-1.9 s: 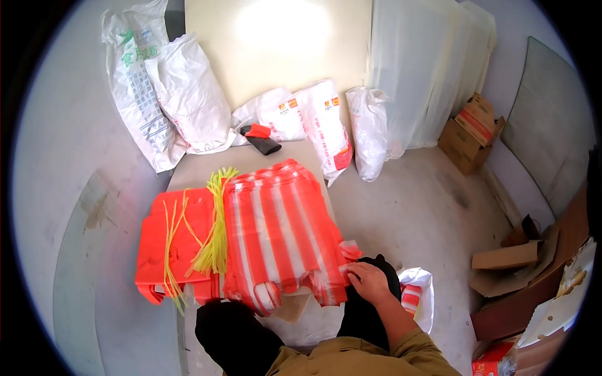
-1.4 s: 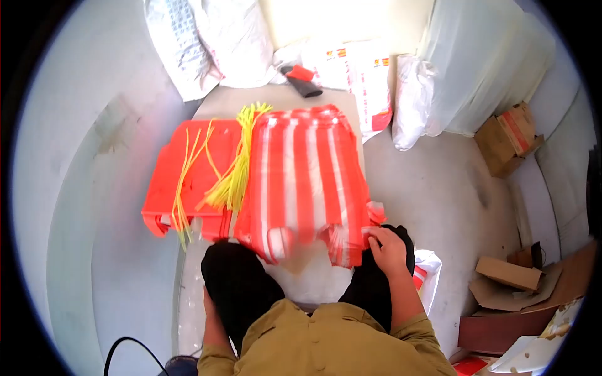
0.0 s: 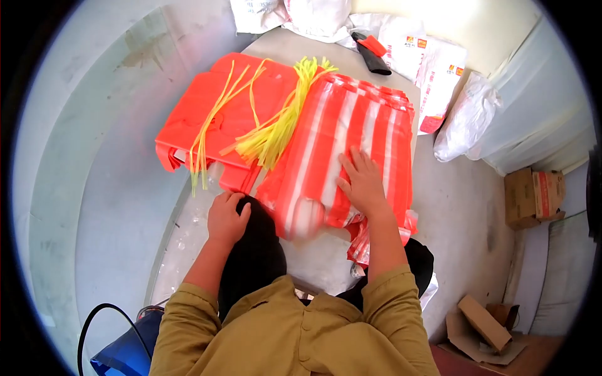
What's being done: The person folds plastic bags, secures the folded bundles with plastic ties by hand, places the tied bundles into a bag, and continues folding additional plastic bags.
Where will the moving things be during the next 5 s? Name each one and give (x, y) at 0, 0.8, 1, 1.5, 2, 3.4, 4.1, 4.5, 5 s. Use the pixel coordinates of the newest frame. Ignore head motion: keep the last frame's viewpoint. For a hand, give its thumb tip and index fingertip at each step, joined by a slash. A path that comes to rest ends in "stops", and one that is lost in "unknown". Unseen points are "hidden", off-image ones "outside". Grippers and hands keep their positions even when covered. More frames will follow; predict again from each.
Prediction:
red and white striped plastic bags: (340, 155) (340, 155) (340, 155) (347, 150) (350, 147) (343, 151) stops
left hand: (247, 206)/(242, 196) (247, 205)/(242, 196) (246, 205)/(241, 197) (247, 208)/(240, 196) (286, 166)/(284, 155) (341, 199)/(346, 186) (341, 212)/(346, 207) (341, 193)/(342, 201) (338, 184)/(340, 192)
right hand: (340, 178)/(345, 154) (342, 175)/(348, 153) (338, 211)/(344, 195) (359, 208)/(362, 204) (365, 201)/(367, 199) (350, 236)/(349, 234) (378, 223)/(381, 216) (400, 219)/(407, 205) (419, 213)/(417, 195)

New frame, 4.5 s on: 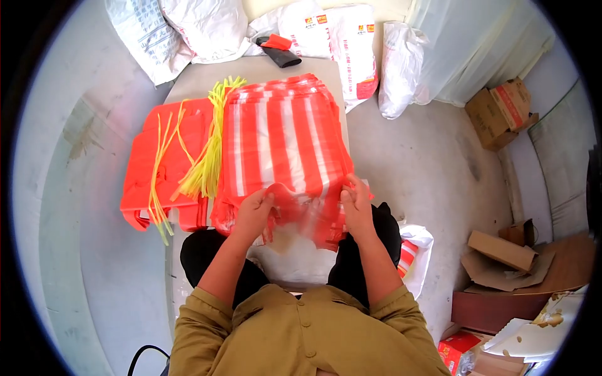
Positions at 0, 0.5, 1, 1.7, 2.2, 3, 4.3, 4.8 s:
left hand: (272, 193)/(278, 199) (265, 186)/(272, 192) (266, 187)/(275, 191) (268, 187)/(275, 194) (268, 187)/(276, 194) (269, 187)/(277, 194) (280, 220)/(290, 211) (281, 222)/(284, 213)
right hand: (343, 192)/(347, 176) (350, 180)/(346, 164) (363, 184)/(347, 179) (351, 189)/(332, 189) (345, 188)/(329, 186) (337, 212)/(324, 218) (309, 205)/(306, 191) (289, 196)/(285, 183)

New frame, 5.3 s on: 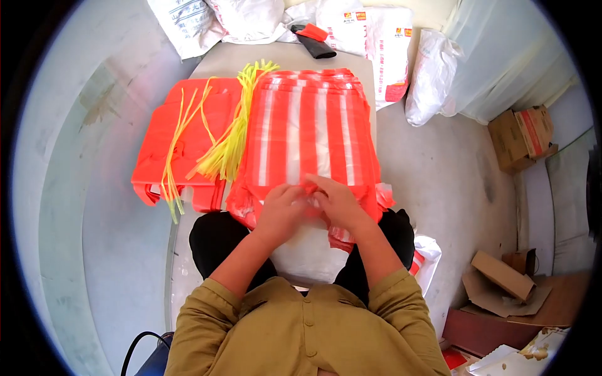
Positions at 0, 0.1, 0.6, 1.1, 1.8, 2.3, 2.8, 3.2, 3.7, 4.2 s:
red and white striped plastic bags: (309, 141) (309, 141) (310, 140) (311, 138) (309, 138) (304, 154) (300, 152) (305, 154) stops
left hand: (300, 211)/(308, 202) (301, 209)/(306, 200) (306, 197)/(299, 198) (303, 199)/(304, 184) (289, 193)/(295, 180) (272, 191)/(266, 186) (263, 176)/(258, 181) (262, 177)/(257, 181) (254, 187)/(250, 181) (255, 196)/(258, 178)
right hand: (316, 194)/(309, 181) (324, 195)/(317, 184) (321, 213)/(317, 198) (321, 206)/(315, 192) (325, 195)/(318, 184) (330, 189)/(333, 186) (322, 163)/(325, 160) (361, 175)/(364, 157) (361, 176)/(361, 170) (365, 184)/(359, 176)

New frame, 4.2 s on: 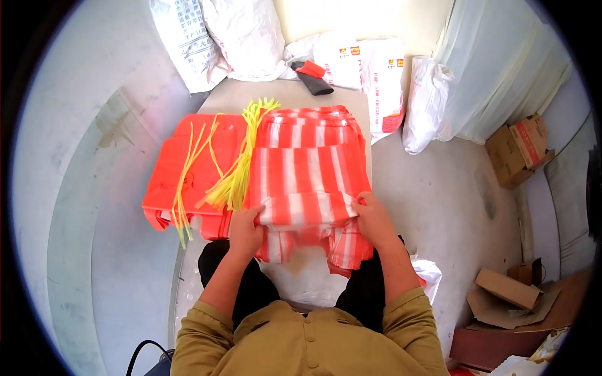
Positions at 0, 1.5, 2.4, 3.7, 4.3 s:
red and white striped plastic bags: (306, 186) (310, 205) (312, 203) (318, 227) (319, 238)
left hand: (259, 225)/(262, 209) (302, 231)/(305, 204) (284, 211)/(289, 189) (318, 245)/(318, 229) (318, 261)/(307, 240)
right hand: (359, 212)/(354, 206) (324, 224)/(321, 201) (343, 208)/(340, 188) (333, 226)/(349, 205) (318, 242)/(339, 215)

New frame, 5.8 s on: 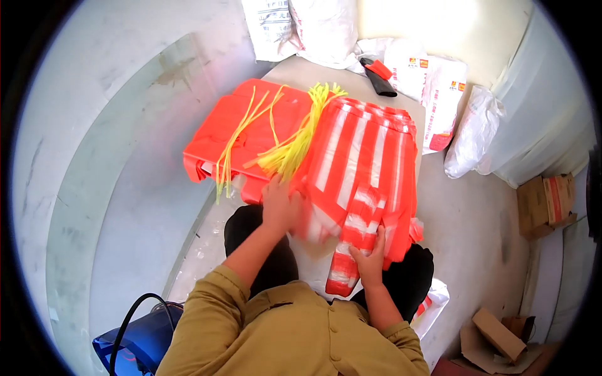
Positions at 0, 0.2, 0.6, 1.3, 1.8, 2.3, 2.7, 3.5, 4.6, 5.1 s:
red and white striped plastic bags: (356, 240) (356, 240) (357, 240) (410, 221) (360, 196) (366, 192) (372, 190) (389, 198) (393, 201) (388, 203)
yellow plastic tie: hidden hidden hidden (357, 170) (353, 163) (356, 168) (390, 202) (413, 200) (384, 184) (373, 185)
left hand: (298, 195)/(290, 180) (292, 188)/(283, 177) (292, 190)/(282, 175) (376, 235)/(381, 241) (344, 208)/(345, 182) (346, 198)/(355, 173) (350, 198)/(366, 177) (371, 209)/(380, 189) (373, 212)/(380, 191) (355, 193)/(360, 182)
right hand: (350, 247)/(378, 227) (350, 247)/(377, 227) (352, 247)/(380, 225) (408, 228)/(433, 213) (371, 201)/(386, 186) (396, 213)/(396, 213) (421, 233)/(422, 234) (419, 190)/(416, 178) (398, 190)/(394, 190) (385, 187)/(382, 190)

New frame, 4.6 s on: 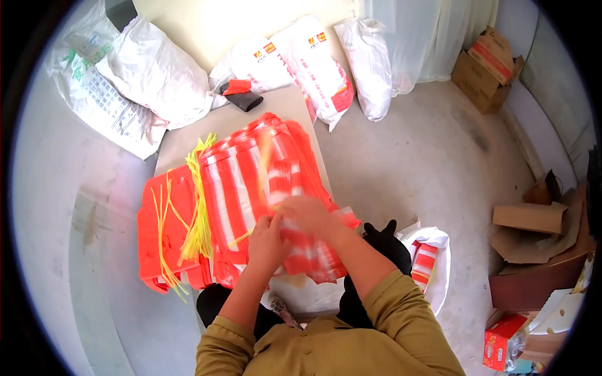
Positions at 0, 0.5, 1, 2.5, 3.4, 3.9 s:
red and white striped plastic bags: (293, 218) (291, 222) (292, 220) (290, 218) (306, 215) (304, 219)
yellow plastic tie: (274, 209) (271, 214) (270, 214) (282, 209) (295, 211) (290, 213)
left hand: (284, 239)/(278, 215) (258, 234)/(255, 222) (266, 216)/(266, 211) (270, 208)/(269, 210) (283, 215)/(277, 220) (279, 210)/(273, 216)
right hand: (284, 210)/(284, 210) (276, 212)/(278, 214) (273, 213)/(273, 211) (294, 208)/(289, 203) (310, 199)/(316, 204) (299, 208)/(306, 212)

